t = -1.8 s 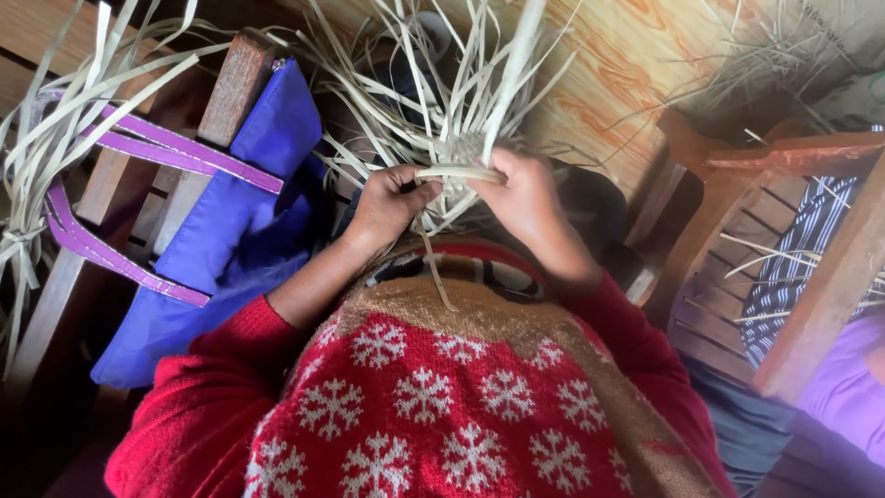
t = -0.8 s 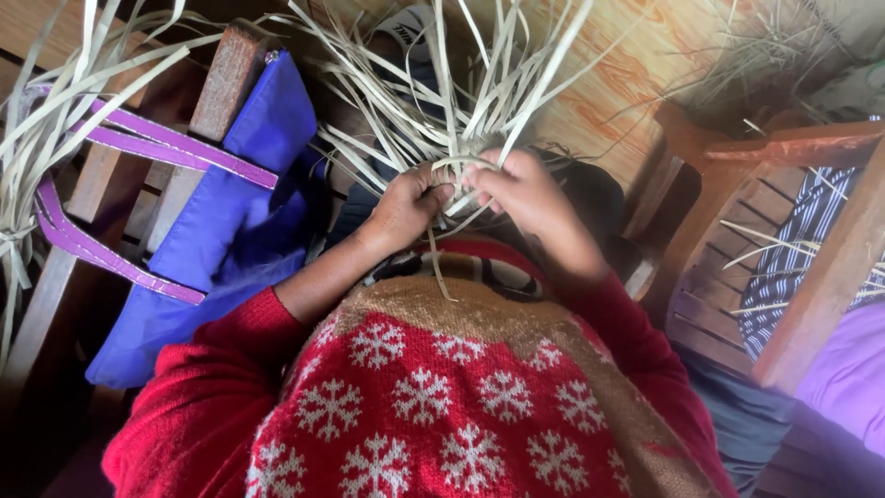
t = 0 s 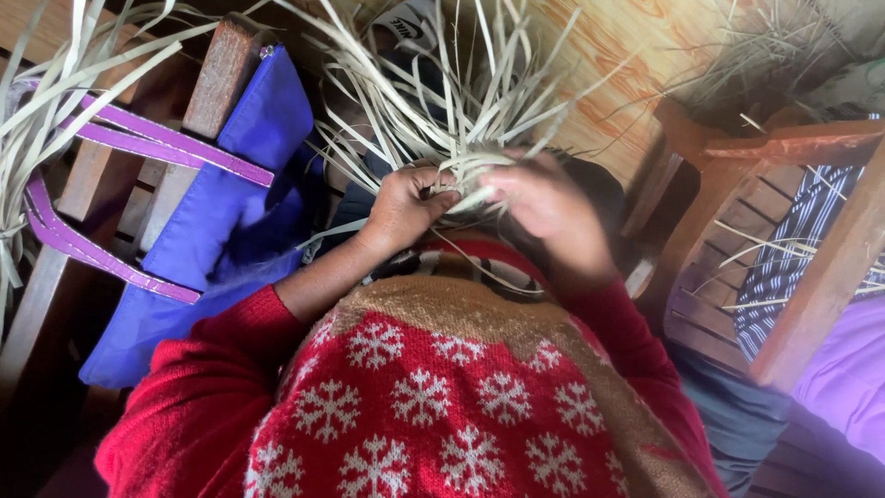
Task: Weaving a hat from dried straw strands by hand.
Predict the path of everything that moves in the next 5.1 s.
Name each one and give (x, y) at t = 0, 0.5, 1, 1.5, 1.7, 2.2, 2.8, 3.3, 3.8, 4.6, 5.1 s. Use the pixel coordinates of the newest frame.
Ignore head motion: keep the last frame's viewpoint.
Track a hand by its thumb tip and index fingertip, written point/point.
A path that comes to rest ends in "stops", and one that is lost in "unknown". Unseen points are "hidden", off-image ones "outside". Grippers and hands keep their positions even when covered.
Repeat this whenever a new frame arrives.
partly woven straw hat with loose strands: (465, 169) (460, 171) (463, 173) (454, 170) (458, 170) (469, 156) (465, 42) (468, 109) (482, 119) (492, 177) (480, 168)
left hand: (463, 197)/(462, 184) (463, 198)/(462, 186) (460, 201)/(450, 202) (463, 204)/(453, 199) (463, 202)/(455, 200) (453, 183)/(457, 186) (459, 65)/(462, 71) (465, 98)/(447, 124) (479, 174)/(468, 178) (477, 198)/(463, 205) (462, 190)/(457, 199)
right hand: (485, 167)/(479, 166) (452, 183)/(461, 170) (470, 161)/(477, 164) (449, 187)/(454, 177) (451, 187)/(464, 174) (444, 226)/(459, 229) (442, 153)/(475, 95) (425, 179)/(460, 178) (536, 121)/(541, 119) (522, 215)/(514, 194) (488, 203)/(498, 186)

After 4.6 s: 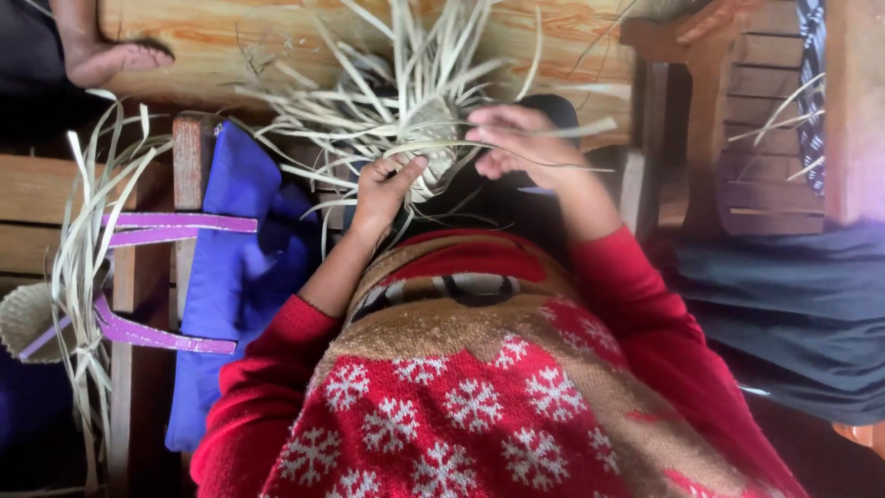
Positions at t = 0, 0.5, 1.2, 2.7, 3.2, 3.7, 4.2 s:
partly woven straw hat with loose strands: (431, 136) (430, 139) (446, 146) (446, 152) (456, 131) (457, 150) (457, 142)
left hand: (428, 160)/(420, 173) (417, 162)/(418, 173) (453, 180)/(450, 161) (448, 171)/(453, 163) (406, 132)/(402, 114) (441, 212)/(417, 221) (435, 170)/(449, 159)
right hand: (471, 153)/(461, 141) (460, 170)/(462, 150) (464, 167)/(471, 170) (437, 146)/(453, 158) (415, 212)/(417, 214) (479, 157)/(464, 146) (474, 127)/(466, 121)

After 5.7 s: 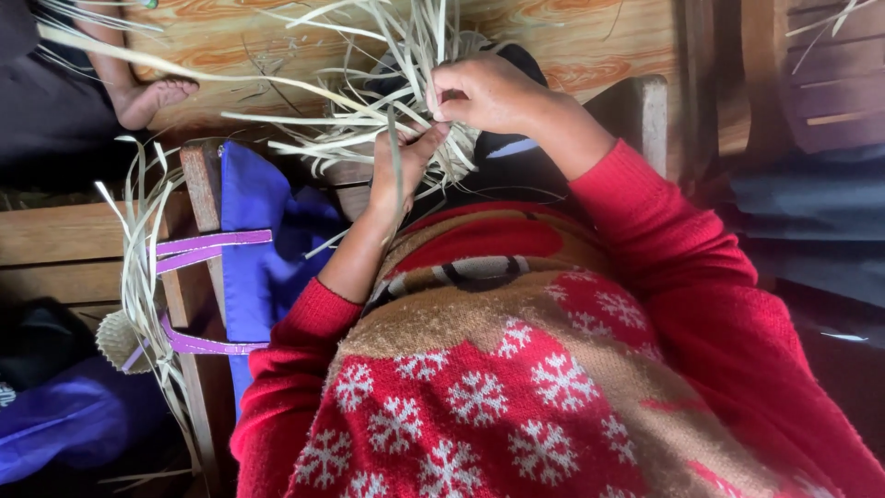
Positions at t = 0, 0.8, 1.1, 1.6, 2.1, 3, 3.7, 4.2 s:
partly woven straw hat with loose strands: (440, 125) (473, 150) (456, 146) (459, 136) (464, 136) (458, 130) (450, 135) (454, 141)
left hand: (447, 129)/(449, 126) (461, 164)/(457, 170) (444, 170)/(440, 176) (450, 171)/(445, 179) (455, 179)/(453, 186) (450, 175)/(456, 168) stops
right hand: (445, 112)/(438, 118) (478, 134)/(472, 136) (463, 117)/(469, 113) (469, 322)/(481, 339) (510, 232)/(493, 242) (456, 204)/(447, 203) (454, 189)/(465, 187) (453, 187)/(456, 192)

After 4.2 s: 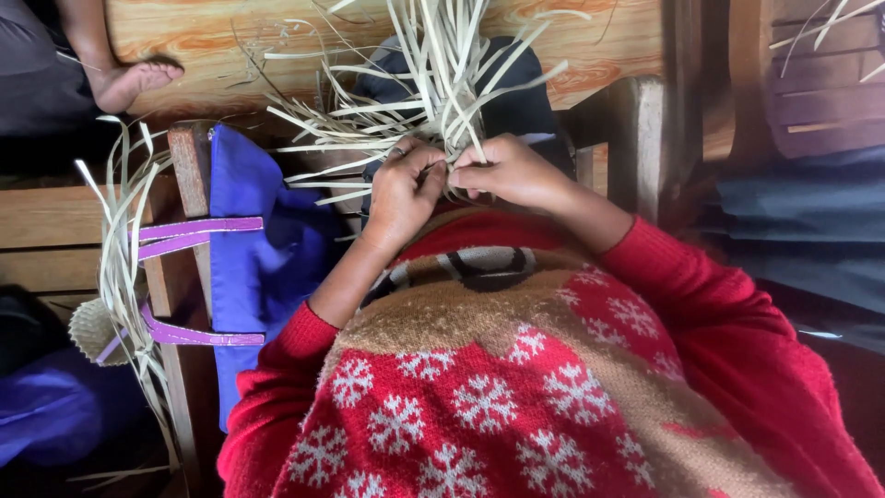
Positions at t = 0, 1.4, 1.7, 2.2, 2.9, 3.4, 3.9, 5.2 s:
left hand: (442, 162)/(448, 158) (446, 175)/(436, 177) (445, 166)/(445, 163) (443, 160)/(445, 154) (446, 165)/(446, 169) (446, 163)/(448, 159) (446, 165)/(449, 154) (449, 159)/(442, 184)
right hand: (452, 177)/(454, 183) (428, 151)/(437, 145) (457, 201)/(462, 195) (451, 184)/(458, 182) (447, 157)/(451, 152) (445, 137)/(444, 115) (445, 147)/(445, 142) (445, 145)/(451, 147)

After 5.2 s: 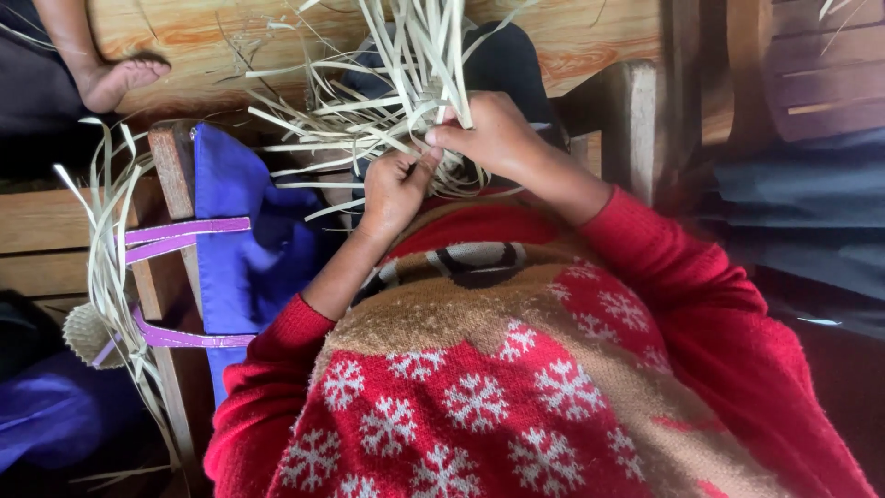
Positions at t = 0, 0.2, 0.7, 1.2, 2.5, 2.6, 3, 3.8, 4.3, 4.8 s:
left hand: (437, 152)/(431, 178) (429, 146)/(412, 182) (423, 144)/(423, 137) (429, 145)/(431, 143) (423, 143)/(410, 170) (422, 141)/(404, 172) (424, 142)/(415, 173) (441, 163)/(440, 164) (439, 156)/(439, 162) (430, 153)/(427, 171)
right hand: (432, 137)/(439, 139) (431, 120)/(431, 121) (450, 160)/(454, 160) (445, 177)/(449, 177) (542, 114)/(551, 130) (644, 17)/(590, 83) (438, 124)/(443, 134) (430, 136)/(430, 148) (434, 117)/(445, 124) (443, 173)/(449, 174)

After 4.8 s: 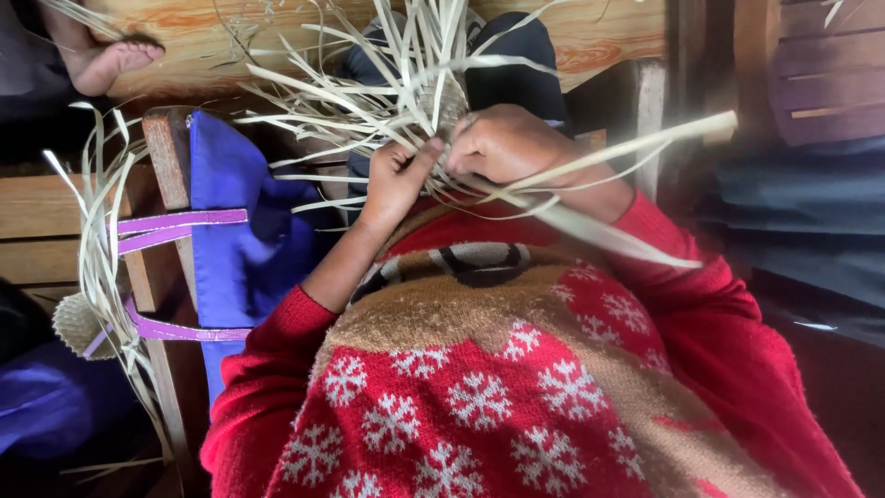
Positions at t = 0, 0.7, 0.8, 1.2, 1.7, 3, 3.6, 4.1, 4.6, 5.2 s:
left hand: (434, 148)/(430, 167) (433, 141)/(413, 181) (432, 144)/(423, 174) (403, 120)/(414, 147) (382, 150)/(398, 148) (430, 156)/(436, 145) (432, 158)/(437, 161) (436, 154)/(442, 162) (439, 164)/(446, 160) (427, 153)/(423, 176)
right hand: (448, 169)/(454, 170) (437, 121)/(445, 134) (426, 145)/(429, 153) (402, 187)/(416, 194) (437, 111)/(434, 109) (426, 138)/(415, 133) (467, 181)/(466, 169) (453, 149)/(455, 159) (426, 150)/(433, 148) (440, 163)/(435, 161)

